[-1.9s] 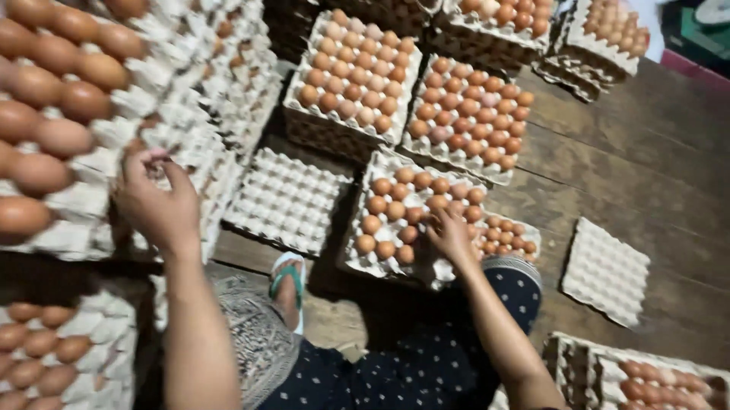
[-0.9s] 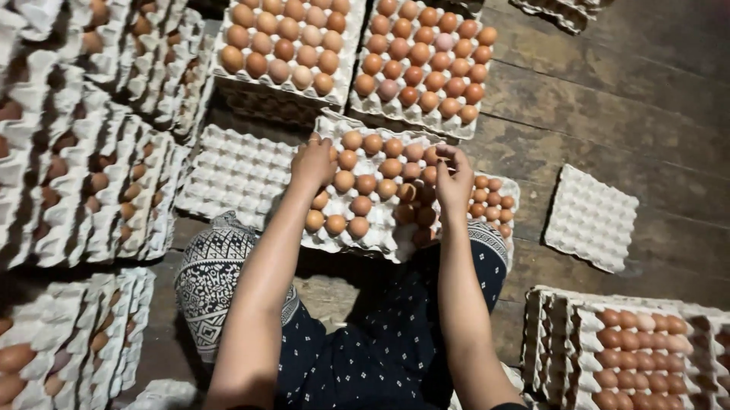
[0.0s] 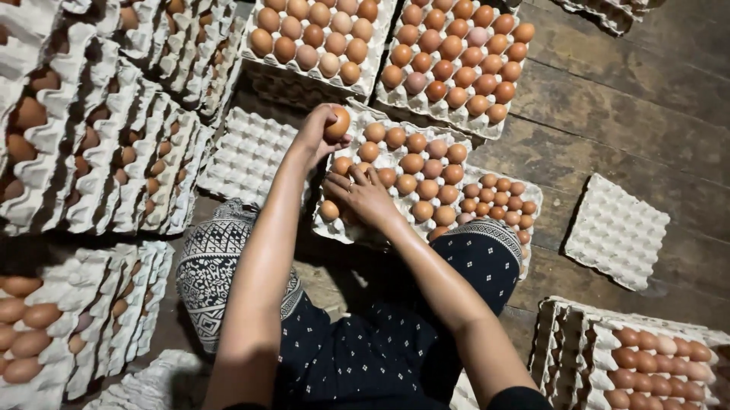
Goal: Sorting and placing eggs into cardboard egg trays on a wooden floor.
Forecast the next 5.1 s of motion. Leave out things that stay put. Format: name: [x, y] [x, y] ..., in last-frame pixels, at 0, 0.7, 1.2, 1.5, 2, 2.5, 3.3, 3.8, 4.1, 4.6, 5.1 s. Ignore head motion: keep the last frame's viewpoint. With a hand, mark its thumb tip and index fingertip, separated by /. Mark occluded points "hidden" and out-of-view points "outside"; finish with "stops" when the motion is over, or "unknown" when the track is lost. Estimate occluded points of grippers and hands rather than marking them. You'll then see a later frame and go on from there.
brown egg: [336, 122] [319, 127] [250, 138] [193, 156] [149, 175] [97, 187] [25, 169] outside outside outside hidden
brown egg: [332, 189] [363, 172] [375, 188] [315, 175] outside outside outside outside outside outside hidden
left hand: [335, 114]/[342, 105] [308, 106]/[325, 104] [231, 117]/[251, 110] [172, 139]/[183, 127] [139, 174]/[137, 157] [89, 185]/[94, 162] [68, 166]/[31, 159] [5, 188]/outside [5, 199]/outside [1, 199]/outside [87, 155]/[71, 152]
right hand: [349, 215]/[330, 184] [354, 184]/[355, 157] [396, 152]/[374, 165] [335, 167]/[329, 146] [26, 37]/outside outside [38, 114]/[69, 119] outside outside outside [396, 137]/[378, 119]

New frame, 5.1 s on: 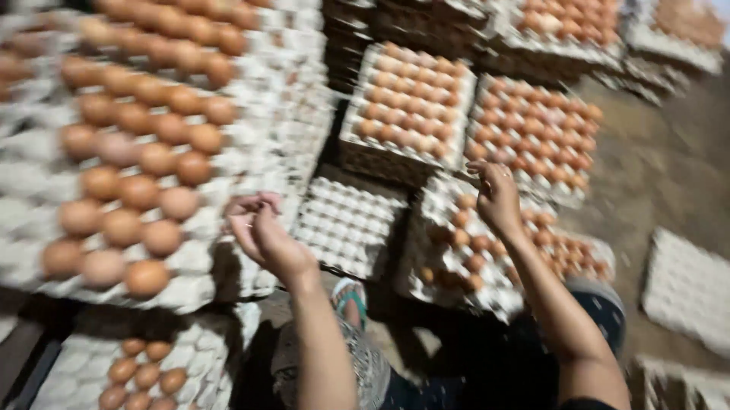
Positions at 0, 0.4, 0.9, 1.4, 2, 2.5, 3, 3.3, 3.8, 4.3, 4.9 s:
brown egg: [441, 222] [441, 222] [439, 224] [470, 211] [494, 212] hidden hidden hidden [420, 254] [406, 245] [502, 261]
brown egg: hidden [471, 236] [473, 235] [516, 215] [554, 208] [588, 215] [567, 212] [564, 207] [508, 213] [466, 237] [506, 303]
light brown egg: [430, 274] [430, 274] [430, 274] [430, 274] [430, 274] [430, 274] [416, 254] [421, 252] [444, 229] [414, 220] [513, 233]
left hand: [266, 201]/[257, 199] [420, 181]/[422, 170] [441, 230]/[444, 213] [471, 216]/[466, 203] [504, 192]/[500, 200] [472, 207]/[456, 219] [418, 250]/[415, 233] [410, 249]/[410, 241] [421, 225]/[434, 215] [390, 214]/[403, 202] [493, 223]/[492, 219]
right hand: [480, 182]/[466, 167] [517, 218]/[508, 210] [476, 242]/[478, 226] [523, 219]/[515, 198] [583, 190]/[566, 197] [606, 200]/[599, 202] [579, 196]/[573, 197] [578, 192]/[570, 193] [533, 205]/[515, 198] [484, 240]/[465, 222] [514, 272]/[498, 278]

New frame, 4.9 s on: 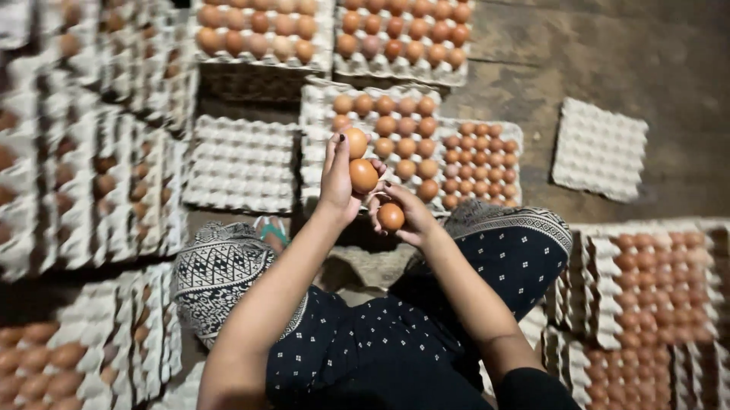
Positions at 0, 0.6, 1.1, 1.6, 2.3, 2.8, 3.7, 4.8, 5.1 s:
brown egg: [362, 175] [445, 176] [456, 182] [414, 149] [394, 149] [400, 146] [347, 166] [187, 338] hidden
brown egg: [390, 215] [486, 209] [490, 188] [457, 128] [458, 122] stops
light brown egg: [352, 142] [458, 147] [474, 157] [416, 126] [391, 135] [408, 137] [509, 126] [533, 114] hidden
left hand: [344, 136]/[350, 131] [444, 137]/[457, 147] [477, 156]/[469, 147] [422, 116]/[417, 116] [399, 123]/[398, 122] [426, 140]/[415, 127] [343, 143]/[348, 142] [159, 316]/[166, 310] outside
right hand: [388, 183]/[376, 192] [495, 195]/[487, 194] [500, 168]/[497, 160] [451, 126]/[458, 121] [494, 109]/[500, 102] [439, 137]/[431, 98] [511, 124]/[517, 116] [511, 19]/[518, 1] [445, 20]/outside

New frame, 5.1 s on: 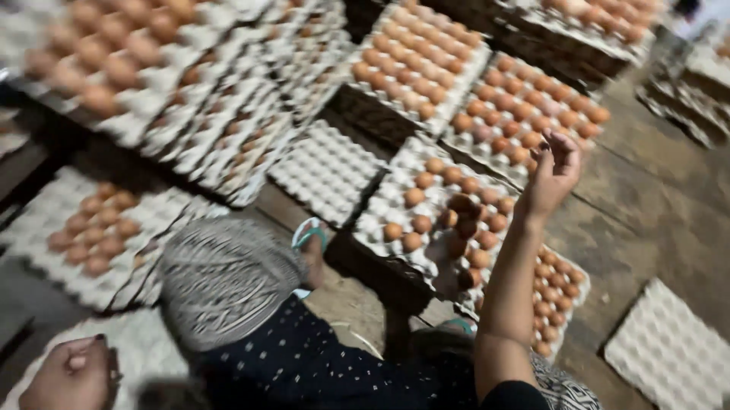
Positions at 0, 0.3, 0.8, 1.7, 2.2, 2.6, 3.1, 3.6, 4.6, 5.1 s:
brown egg: hidden hidden hidden hidden hidden [507, 335] [430, 290] [436, 294] [463, 288] [492, 278]
cardboard egg tray: [114, 359] [114, 359] outside outside [503, 210] [623, 293] [560, 319] [543, 311] [548, 302] [553, 303]
left hand: [95, 348]/[95, 356] outside [192, 406]/outside outside [415, 346]/[433, 298] [486, 330]/[502, 315] [406, 268]/[412, 268] [410, 275]/[416, 273] [438, 276]/[441, 272] [480, 293]/[477, 269]
right hand: [547, 150]/[555, 136] [397, 175]/[395, 164] [326, 227]/[320, 220] [305, 265]/[294, 251] [410, 340]/[426, 292] [579, 347]/[572, 324] [533, 343]/[522, 331] [511, 337]/[503, 332] [539, 326]/[554, 336] [480, 278]/[471, 272]

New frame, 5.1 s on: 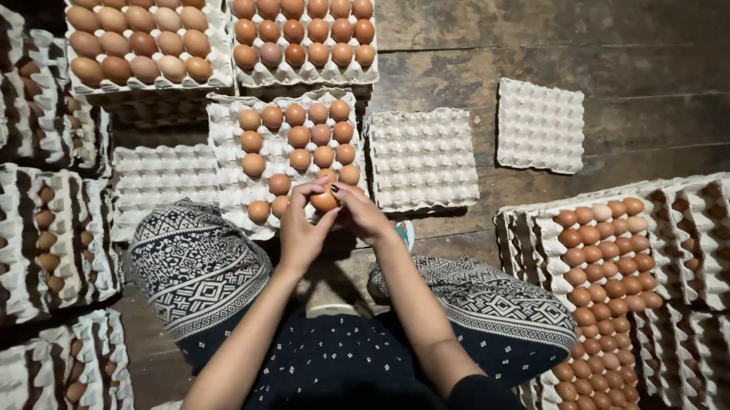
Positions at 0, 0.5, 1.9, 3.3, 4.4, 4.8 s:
brown egg: [324, 197] [427, 169] [421, 152] stops
brown egg: [349, 174] [349, 174] [361, 168] [416, 175] [423, 163] [423, 163]
brown egg: [356, 192] [356, 192] [356, 192] [354, 187] [359, 188] [372, 181]
left hand: [339, 209]/[319, 189] [329, 216]/[329, 201] [330, 209]/[331, 201] [365, 196]/[359, 171] [369, 199]/[355, 177] [376, 200]/[367, 171]
right hand: [337, 189]/[327, 188] [428, 168]/[436, 158] [363, 172]/[363, 153] [419, 175]/[424, 166] [392, 156]/[390, 156] [370, 187]/[369, 176]

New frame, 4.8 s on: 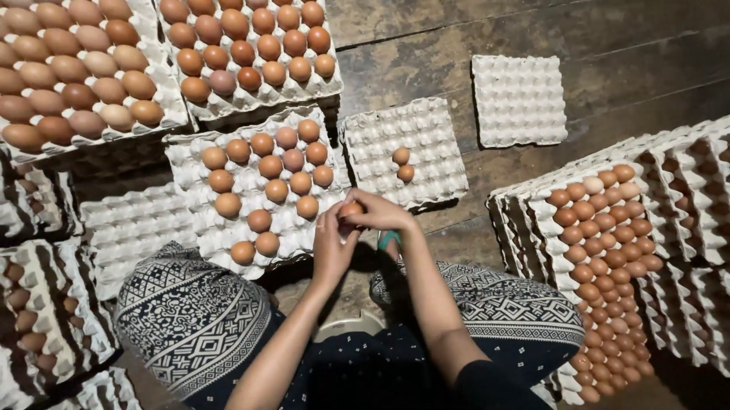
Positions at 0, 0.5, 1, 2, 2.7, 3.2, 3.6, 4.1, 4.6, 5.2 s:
brown egg: [350, 213] [422, 157] [415, 150] stops
brown egg: [307, 206] [307, 206] [307, 206] [310, 210] [424, 176] [423, 166] stops
brown egg: [316, 153] [316, 153] [316, 153] [316, 153] [316, 153] [316, 153] [316, 153] [316, 153] [319, 147] [377, 163]
left hand: [359, 231]/[344, 203] [355, 225]/[353, 211] [355, 225]/[353, 211] [350, 223]/[347, 222] [355, 225]/[353, 211] stops
right hand: [349, 219]/[347, 206] [413, 161]/[428, 147] [414, 158]/[419, 139] [311, 223]/[305, 196] [425, 176]/[430, 169] [416, 171]/[425, 158] [416, 169]/[423, 157] [322, 156]/[329, 134] [313, 156]/[320, 136] [387, 165]/[388, 148]

